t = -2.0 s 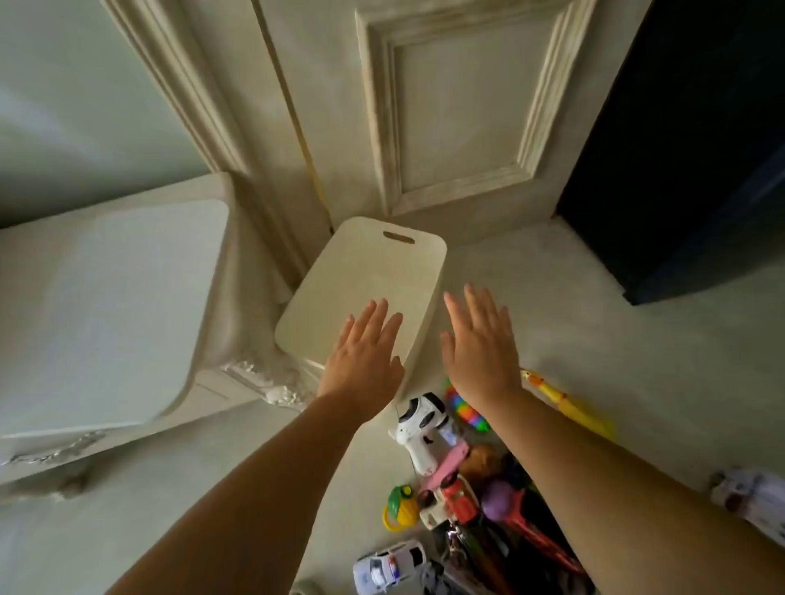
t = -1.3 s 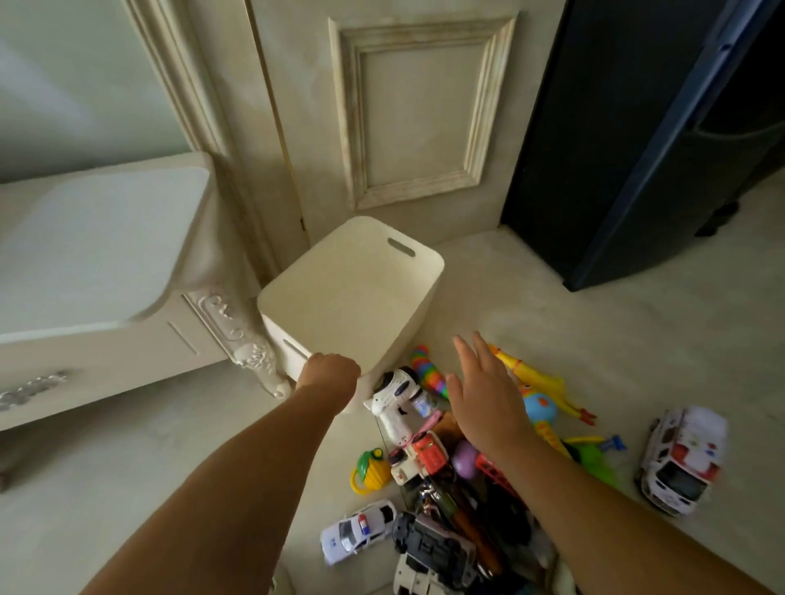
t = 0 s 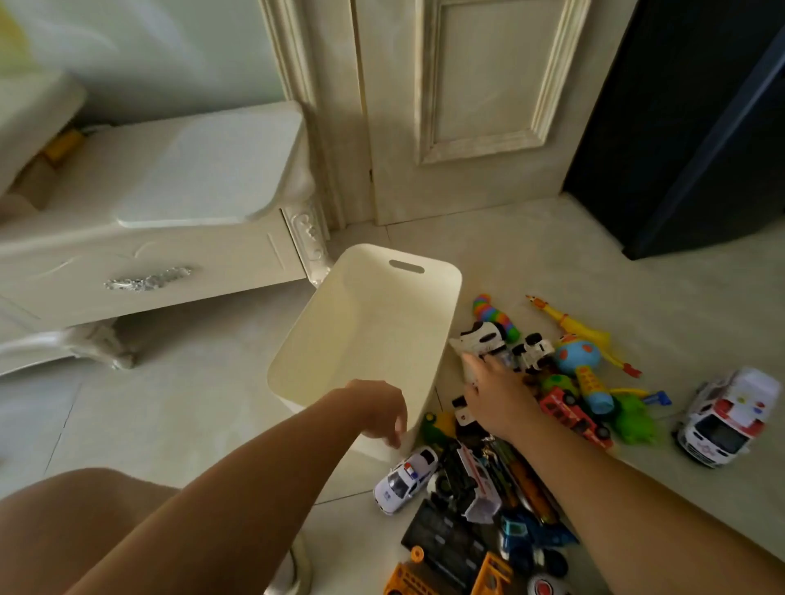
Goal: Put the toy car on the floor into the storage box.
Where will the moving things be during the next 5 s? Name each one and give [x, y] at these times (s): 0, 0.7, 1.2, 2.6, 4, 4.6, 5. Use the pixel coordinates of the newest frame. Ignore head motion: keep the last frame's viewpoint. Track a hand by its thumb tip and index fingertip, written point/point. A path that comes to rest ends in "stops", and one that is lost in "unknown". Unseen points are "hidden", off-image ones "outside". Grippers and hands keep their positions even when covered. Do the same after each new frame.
large white toy ambulance: [727, 416] [727, 416] [720, 415] [406, 303] [393, 325] stops
left hand: [399, 444]/[402, 428] [553, 368]/[553, 359] [669, 394]/[675, 378] [375, 287]/[356, 259] [402, 330]/[411, 322] [442, 479]/[438, 477] [418, 475]/[418, 452]
right hand: [466, 380]/[464, 348] [603, 376]/[616, 349] [709, 405]/[751, 392] [415, 311]/[426, 259] [435, 298]/[429, 281] [460, 464]/[471, 462] [463, 466]/[470, 458]

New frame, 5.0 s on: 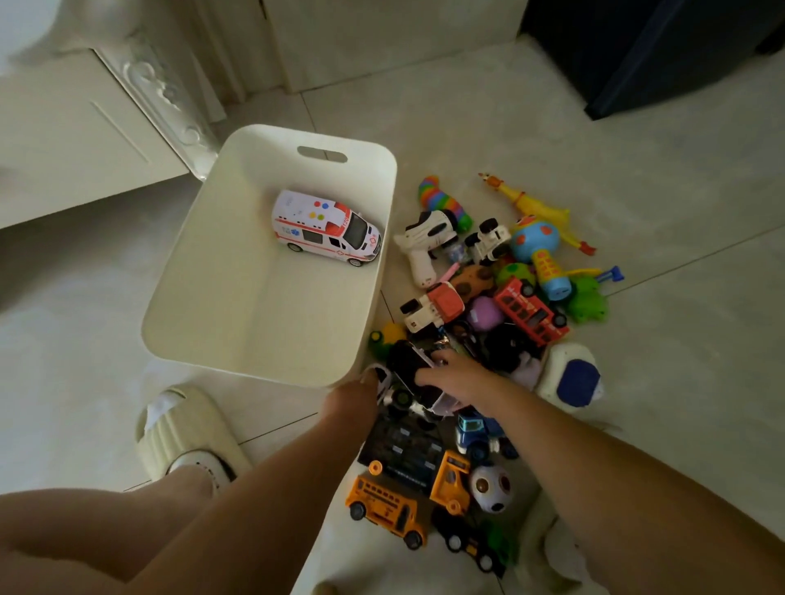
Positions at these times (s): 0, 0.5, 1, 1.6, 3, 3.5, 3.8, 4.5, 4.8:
white toy police car: [374, 386] [371, 387] [366, 397] [374, 399] [280, 243] [279, 263] [279, 267] [279, 274] [279, 274]
small white toy ambulance van: [426, 378] [446, 373] [447, 378] [443, 368] [317, 281] [303, 278] stops
left hand: [369, 393]/[367, 368] [369, 392]/[371, 384] [374, 407]/[357, 408] [379, 410]/[358, 400] [286, 254]/[266, 254] [278, 278]/[274, 272] [282, 224]/[282, 202] [437, 281]/[433, 268] [422, 304]/[414, 300]
right hand: [416, 378]/[424, 366] [438, 374]/[442, 365] [438, 380]/[443, 368] [429, 377]/[435, 362] [303, 282]/[323, 281] [312, 269]/[326, 258] [307, 219]/[301, 211] [445, 287]/[446, 280] [434, 308]/[442, 281]

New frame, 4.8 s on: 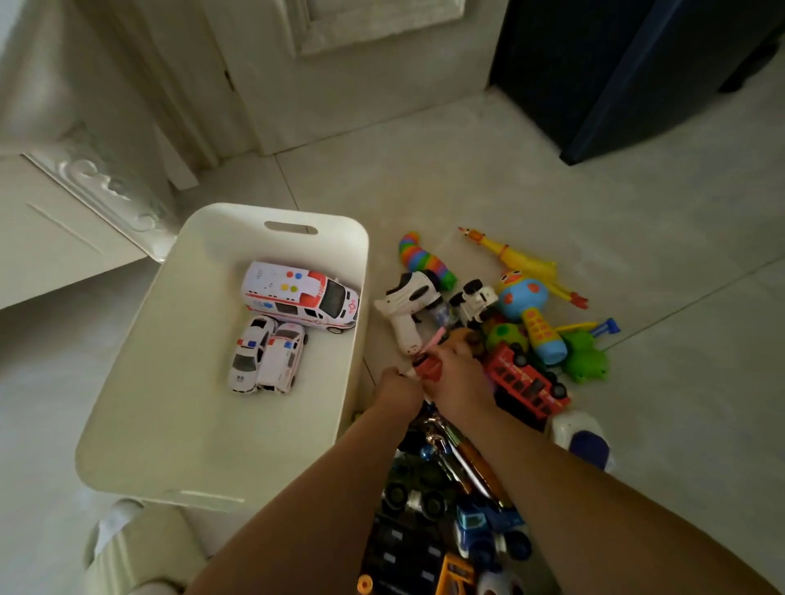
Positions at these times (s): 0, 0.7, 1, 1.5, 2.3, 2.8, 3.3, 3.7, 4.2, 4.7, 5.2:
red and cream toy truck: [423, 371] [372, 297] [288, 347] [332, 355] [326, 357] stops
orange and black toy cargo truck: [415, 562] [415, 562] [415, 562] [415, 562] [415, 562] [392, 536] [400, 559] [435, 532] [338, 400] [265, 428] [251, 455]
left hand: [407, 381]/[399, 373] [349, 319]/[337, 294] [282, 366]/[282, 355] [326, 365]/[324, 360] [432, 515]/[438, 499] [371, 542]/[370, 519] [382, 531]/[380, 539] [406, 488]/[394, 501] [256, 360]/[271, 335] [135, 362]/[160, 351] [163, 389]/[182, 373]
right hand: [421, 382]/[428, 350] [371, 277]/[382, 245] [396, 295]/[402, 276] [421, 330]/[424, 314] [440, 537]/[436, 530] [391, 582]/[414, 500] outside/[396, 503] [404, 579]/[415, 467] [318, 398]/[310, 403] [224, 449]/[242, 400] [234, 424]/[219, 402]

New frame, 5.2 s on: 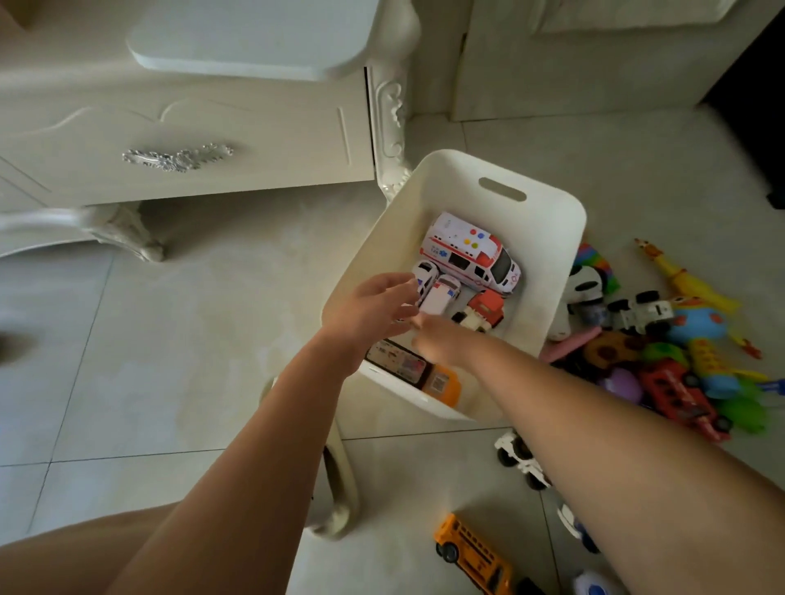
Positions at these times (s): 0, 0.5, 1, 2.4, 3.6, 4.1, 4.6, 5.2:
orange toy school bus: [473, 555] [473, 555] [478, 566] [604, 366] [380, 242] [390, 247] [453, 301] [457, 346]
green and white toy military truck: [521, 458] [521, 458] [526, 450] [650, 373] [404, 339] [400, 333] [412, 334] [426, 336]
left hand: [415, 284]/[417, 279] [622, 460]/[623, 479] [464, 580]/[483, 517] [611, 421]/[633, 394] [400, 262]/[366, 234] [406, 267]/[372, 236] [451, 335]/[430, 288] [405, 331]/[413, 306]
right hand: [417, 338]/[400, 318] [645, 362]/[623, 357] [565, 471]/[550, 440] [679, 367]/[614, 327] [409, 326]/[392, 306] [393, 319]/[388, 301] [452, 315]/[463, 286] [485, 349]/[488, 327]

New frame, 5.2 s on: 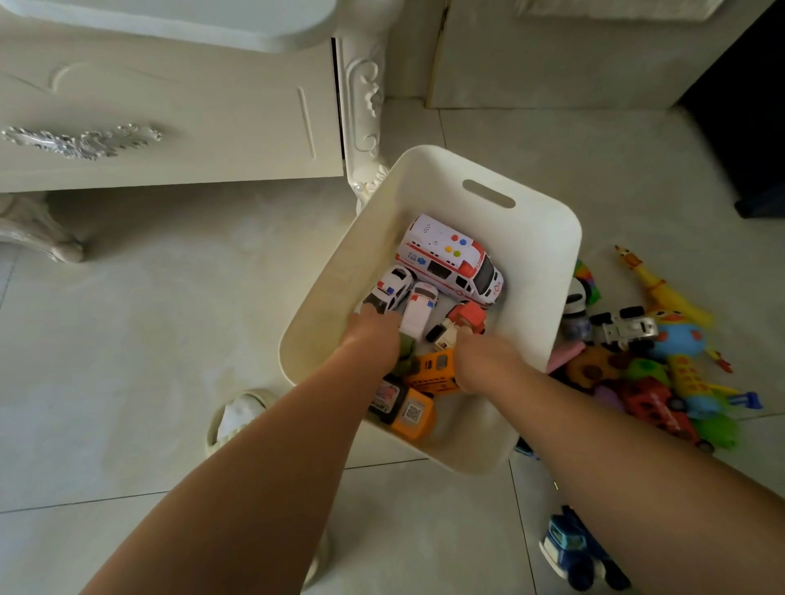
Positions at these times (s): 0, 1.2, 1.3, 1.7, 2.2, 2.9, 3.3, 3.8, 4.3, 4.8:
orange toy school bus: [438, 369] [465, 377] stops
green and white toy military truck: [402, 353] [399, 369] [397, 366] [384, 352] stops
black and green toy tractor: outside outside outside outside outside outside outside [536, 368] [403, 312] [439, 317]
white puzzle ball with colored dots: outside outside outside outside outside outside [628, 587] [557, 343] [478, 300] [487, 277]
left hand: [380, 353]/[389, 323] [411, 356]/[413, 322] [442, 333]/[444, 313] [691, 464]/[684, 432] outside outside/[536, 594] [612, 585]/[612, 568] [458, 263]/[458, 272] [388, 303]/[385, 304] [431, 329]/[431, 323]
right hand: [469, 373]/[471, 346] [466, 339]/[433, 317] [471, 321]/[445, 311] [675, 440]/[669, 450] outside [585, 594]/outside [664, 572]/[613, 581] [584, 331]/[541, 313] [464, 309]/[484, 284] [485, 279]/[489, 265]

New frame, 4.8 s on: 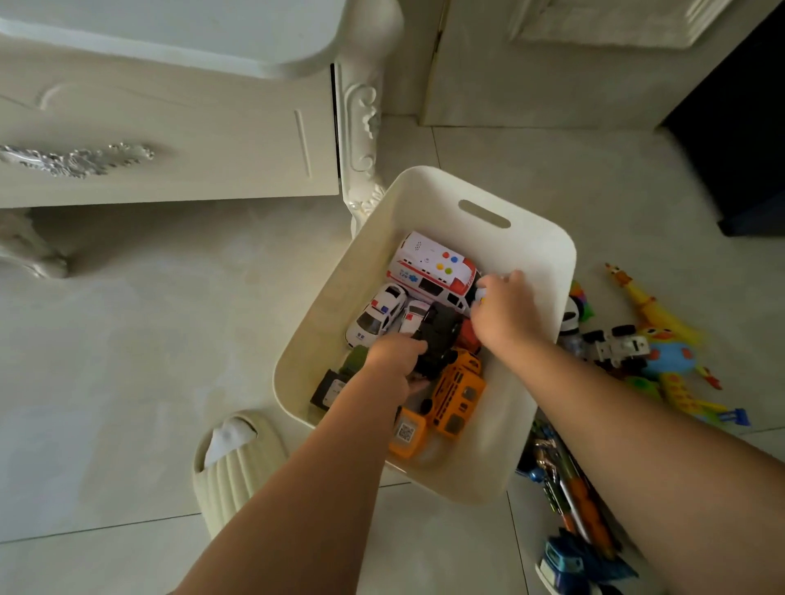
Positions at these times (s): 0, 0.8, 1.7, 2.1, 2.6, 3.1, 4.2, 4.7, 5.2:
black and green toy tractor: [435, 339] [429, 358] [425, 378] stops
white puzzle ball with colored dots: [482, 296] [494, 310] [494, 310] [494, 310] [494, 310] [494, 310] [494, 310] [494, 310] hidden
blue toy dump truck: [579, 567] [579, 567] [579, 567] [579, 567] [582, 568] outside [682, 402] [516, 270] [381, 217]
orange and olive toy gun: [569, 488] [569, 488] [569, 488] [569, 488] [569, 488] [569, 488] [624, 499] [681, 392] [401, 338]
left hand: [427, 349]/[426, 343] [403, 349]/[407, 320] [413, 348]/[430, 332] [616, 460]/[636, 462] [600, 586]/[582, 564] outside [709, 414]/[693, 404] [529, 254]/[511, 261] [346, 207]/[357, 214]
right hand: [480, 299]/[484, 284] [418, 355]/[436, 325] [504, 323]/[484, 304] [657, 477]/[652, 480] outside/[625, 555] outside [681, 529]/[641, 521] [758, 466]/[740, 477] [429, 328]/[427, 338]

